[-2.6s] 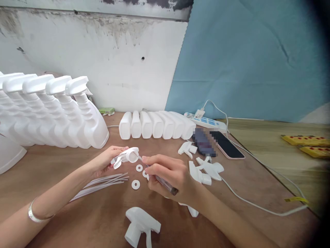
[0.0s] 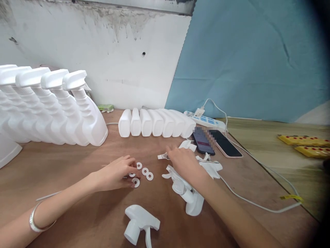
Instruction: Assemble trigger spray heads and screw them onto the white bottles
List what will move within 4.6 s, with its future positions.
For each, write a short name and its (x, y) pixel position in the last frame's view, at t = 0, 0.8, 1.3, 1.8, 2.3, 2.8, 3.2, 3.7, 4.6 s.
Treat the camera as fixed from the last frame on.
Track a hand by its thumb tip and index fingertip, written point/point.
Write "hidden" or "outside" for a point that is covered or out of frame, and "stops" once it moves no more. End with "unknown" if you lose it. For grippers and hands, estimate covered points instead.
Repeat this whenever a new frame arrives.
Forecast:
screwdriver with clear handle: (190, 159) (188, 173) (154, 187) (160, 194) (166, 200) (173, 207) stops
white trigger spray head: (164, 156) (172, 159) stops
white trigger spray head: (141, 221) (141, 221) (141, 221) (141, 221) (141, 221) (129, 215) (132, 213) (135, 216) (136, 216)
left hand: (134, 186)/(140, 180) (137, 179)/(141, 178) (134, 171)/(139, 168) (143, 191)/(150, 187) (131, 237)/(150, 226) (131, 223)/(139, 215) (127, 227)/(133, 213) unknown
right hand: (178, 156)/(172, 155) (165, 174)/(161, 176) (164, 188)/(156, 189) (167, 196)/(156, 194) (162, 200)/(152, 196) unknown

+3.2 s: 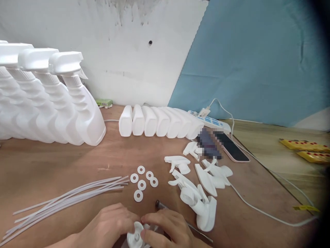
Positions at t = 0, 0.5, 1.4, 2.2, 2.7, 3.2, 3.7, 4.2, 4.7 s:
white trigger spray head: (137, 236) (142, 242) (142, 242) outside outside outside (141, 236) (142, 223) (141, 223)
thin white dip tube: hidden hidden hidden hidden (76, 191) (107, 167) (100, 166) outside (91, 242)
right hand: (150, 239)/(143, 235) (149, 247)/(141, 231) (147, 247)/(142, 232) outside outside outside (149, 246)/(147, 232) (149, 230)/(145, 211) (148, 227)/(144, 212)

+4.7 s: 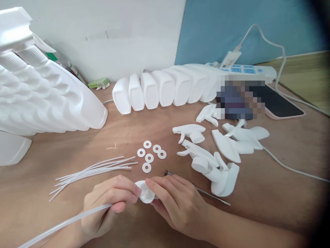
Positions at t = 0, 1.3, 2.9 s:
thin white dip tube: (82, 215) (105, 225) (145, 120)
left hand: (122, 208)/(138, 203) (144, 195)/(139, 210) unknown
right hand: (152, 196)/(147, 183) (151, 200)/(144, 189) (157, 199)/(155, 182)

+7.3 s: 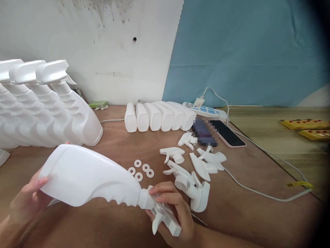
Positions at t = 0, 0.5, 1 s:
white trigger spray head: (162, 214) (165, 208) (164, 210)
right hand: (155, 210)/(157, 201) (155, 211)/(163, 192) (152, 212)/(157, 197)

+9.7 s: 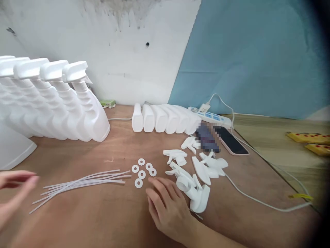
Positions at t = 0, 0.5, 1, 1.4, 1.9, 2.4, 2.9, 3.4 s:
white trigger spray head: (182, 178) (182, 178) (172, 172) (146, 196) (140, 195) (138, 197) (138, 198) (138, 200)
white ring washer: (139, 183) (139, 183) (139, 183) (137, 185) (140, 197) (141, 198) (140, 200) (140, 201)
right hand: (154, 198)/(147, 191) (193, 193)/(173, 181) (173, 179)/(166, 166) (147, 202)/(147, 185) (140, 200)/(140, 187) (142, 204)/(141, 192) (141, 203)/(137, 198) (144, 201)/(139, 203)

